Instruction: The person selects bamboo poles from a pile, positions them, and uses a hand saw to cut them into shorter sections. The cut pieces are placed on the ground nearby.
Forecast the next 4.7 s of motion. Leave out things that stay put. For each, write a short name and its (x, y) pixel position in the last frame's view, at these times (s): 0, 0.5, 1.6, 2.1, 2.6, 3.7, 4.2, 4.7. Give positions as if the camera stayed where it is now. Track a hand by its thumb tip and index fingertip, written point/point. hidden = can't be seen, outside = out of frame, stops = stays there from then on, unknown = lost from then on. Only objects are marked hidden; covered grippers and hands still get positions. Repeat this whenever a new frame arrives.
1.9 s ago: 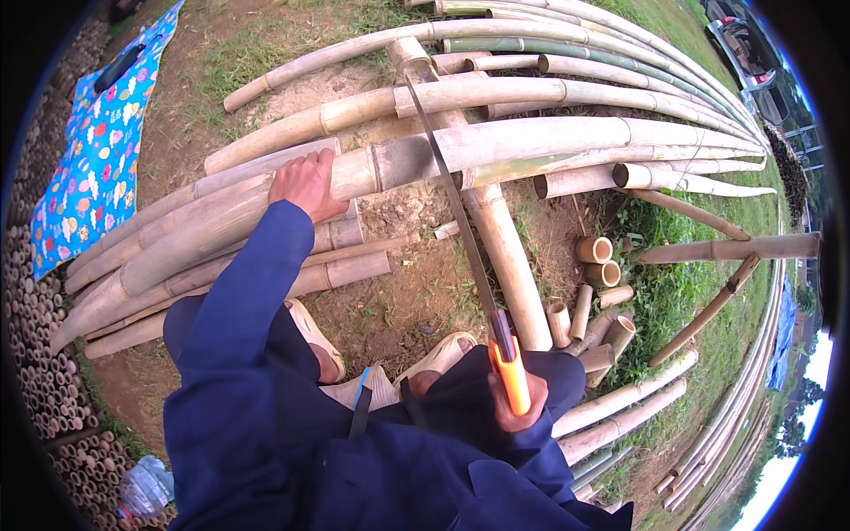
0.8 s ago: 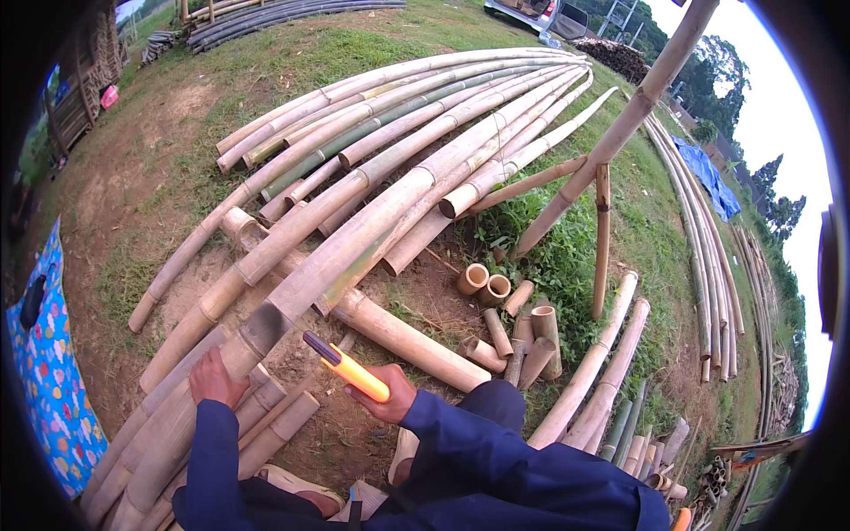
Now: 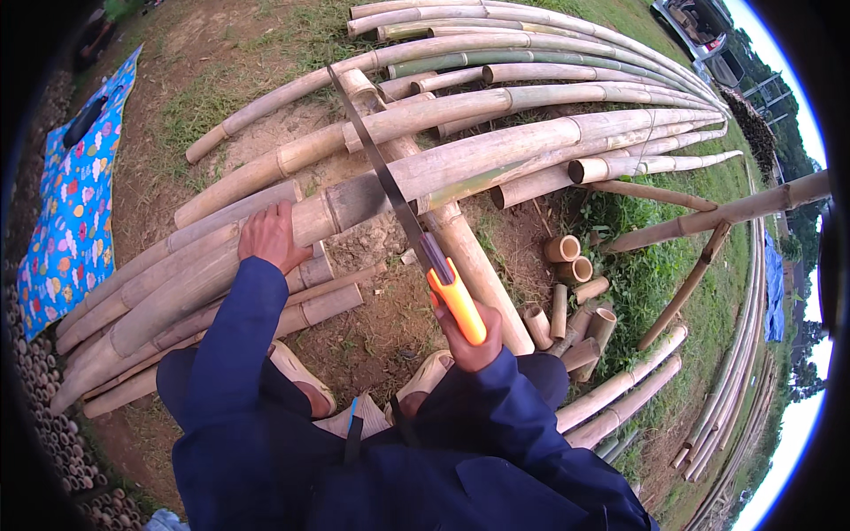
hand saw with orange handle: (417, 236) (432, 247) (440, 282) (448, 311) (448, 316) (424, 237) (413, 227) (410, 210)
long thick bamboo pole: (452, 162) (449, 160) (438, 163) (432, 162) (433, 162) (445, 159) stops
right hand: (441, 323)/(444, 320) (454, 325)/(453, 327) (457, 350)/(455, 336) (468, 379)/(466, 360) (468, 390)/(467, 369) (449, 326)/(451, 321) (437, 310)/(440, 305) (437, 297)/(440, 296)

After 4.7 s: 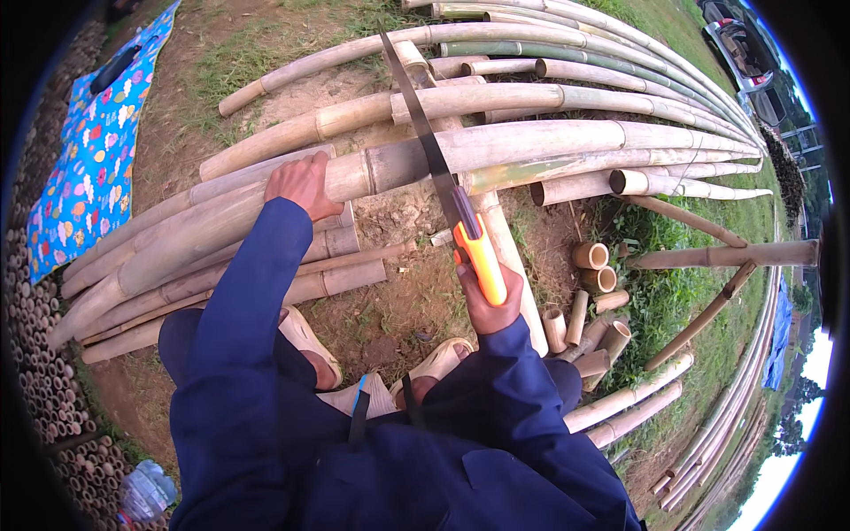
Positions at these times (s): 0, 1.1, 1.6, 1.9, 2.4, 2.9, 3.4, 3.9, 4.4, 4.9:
hand saw with orange handle: (448, 192) (448, 232) (475, 297) (441, 199) (444, 216) (452, 235) (462, 265) (470, 295) (469, 310) (437, 174)
long thick bamboo pole: (491, 143) (479, 144) (475, 142) (484, 140) (479, 139) (479, 138) (476, 139) (472, 138) (470, 143) (482, 142)
right hand: (464, 285)/(466, 285) (458, 311)/(460, 307) (479, 367)/(484, 346) (459, 287)/(462, 286) (457, 300)/(461, 298) (464, 319)/(467, 310) (469, 333)/(472, 317) (477, 362)/(481, 341) (476, 368)/(478, 352) (447, 252)/(453, 248)

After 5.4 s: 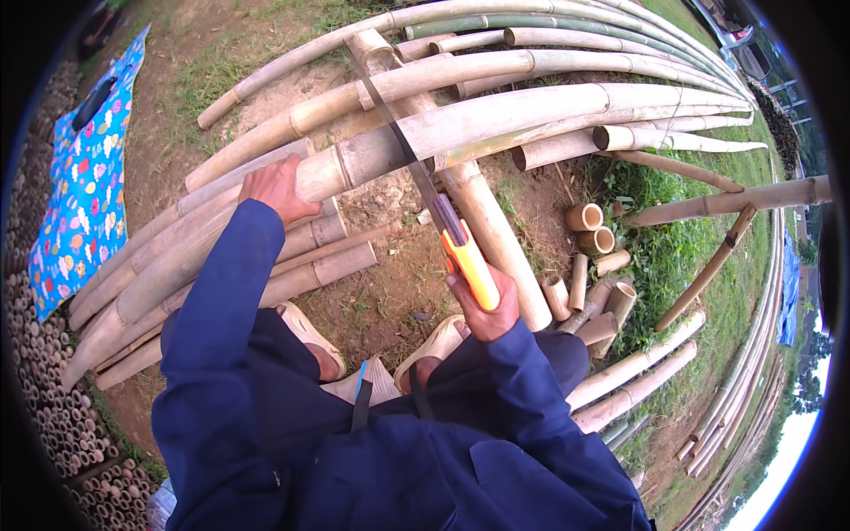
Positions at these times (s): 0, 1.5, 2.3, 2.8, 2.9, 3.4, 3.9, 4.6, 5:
hand saw with orange handle: (433, 199) (439, 216) (434, 182) (437, 186) (429, 180) (421, 171) (424, 174) (472, 279) (469, 278)
right hand: (452, 284)/(456, 279) (458, 298)/(463, 291) (463, 268)/(465, 265) (468, 276)/(470, 272) (455, 262)/(459, 260) (448, 256)/(453, 256) (454, 262)/(456, 257) (490, 346)/(491, 324) (485, 349)/(486, 326)

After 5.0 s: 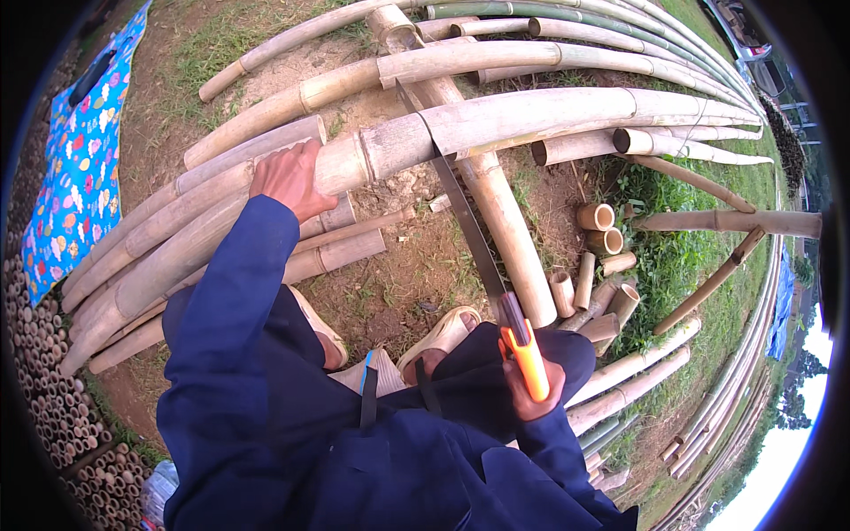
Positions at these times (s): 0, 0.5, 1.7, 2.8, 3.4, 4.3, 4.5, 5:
hand saw with orange handle: (491, 276) (488, 291) (472, 180) (457, 185) (501, 313) (474, 256) (479, 261) (477, 270)
long thick bamboo pole: (489, 118) (488, 120) (515, 122) (520, 124) (519, 122) (523, 116) (514, 114) (511, 109)
left hand: (329, 195)/(313, 153) (327, 194)/(313, 148) (302, 209)/(296, 162) (299, 215)/(293, 163) (290, 218)/(283, 164) (291, 209)/(288, 156) stops
right hand: (502, 350)/(504, 327) (501, 362)/(503, 337) (496, 268)/(499, 264) (476, 274)/(480, 271) (506, 370)/(505, 359) (480, 327)/(484, 321) (488, 330)/(490, 324) (486, 332)/(489, 327)

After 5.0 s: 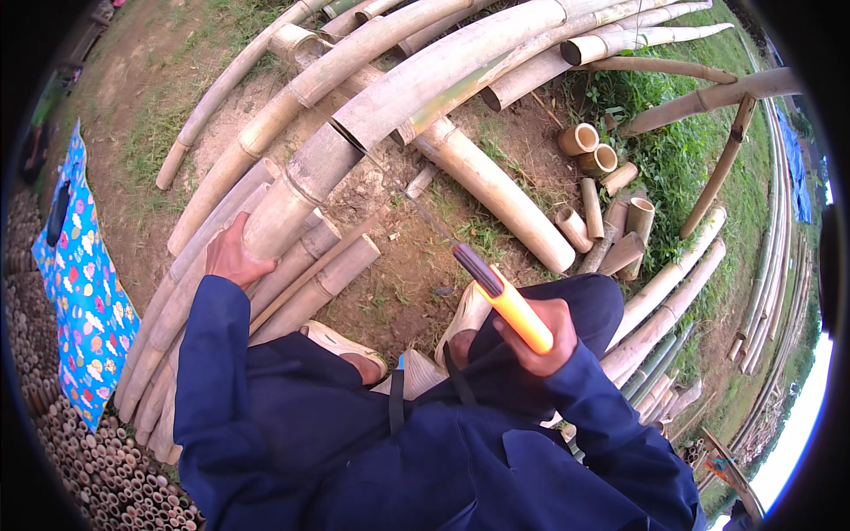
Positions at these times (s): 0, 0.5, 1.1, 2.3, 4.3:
hand saw with orange handle: (458, 250) (450, 225) (378, 152) (515, 179) (611, 190)
long thick bamboo pole: (414, 77) (423, 75) (424, 68) (474, 46) (474, 46)
thick pale bamboo section: hidden hidden hidden (238, 221) (194, 279)
left hand: (273, 258)/(252, 214) (273, 256)/(252, 212) (273, 251)/(251, 204) (248, 242)/(223, 203) (319, 371)/(326, 368)
right hand: (490, 309)/(492, 302) (484, 295)/(483, 287) (432, 238)/(445, 237) (556, 292)/(560, 279) (497, 321)/(502, 314)

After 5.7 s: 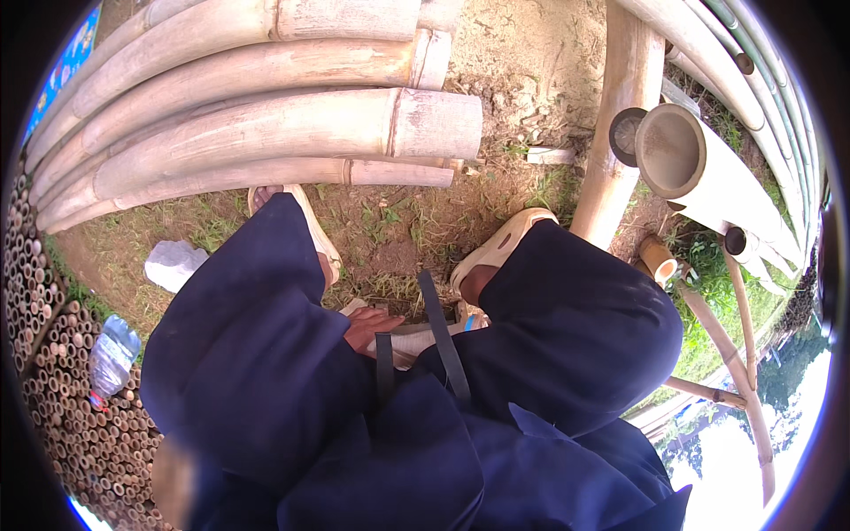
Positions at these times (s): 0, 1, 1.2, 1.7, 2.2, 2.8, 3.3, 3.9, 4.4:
thick greyish bamboo section: (219, 135) (219, 135) (219, 135) (134, 201) (162, 215) (176, 220) (184, 243) (139, 313) (139, 313)
thin bamboo stick: (398, 161) (398, 161) (398, 161) (398, 161) (398, 161) (398, 161) (398, 161) (196, 112) (156, 136)
left hand: (269, 302)/(271, 296) (179, 283)/(187, 249) (203, 222)/(214, 197) (160, 175)/(200, 158) (160, 168)/(185, 163) (167, 196)/(193, 197) (190, 286)/(203, 255) (269, 411)/(156, 401) (192, 430)/(152, 372)
right hand: (461, 278)/(461, 279) (611, 197)/(609, 164) (504, 96)/(515, 91) (489, 100)/(498, 115) (471, 203)/(474, 217) (427, 193)/(435, 194) (432, 169)/(444, 180) (436, 125)/(453, 106) (418, 166)/(428, 116)

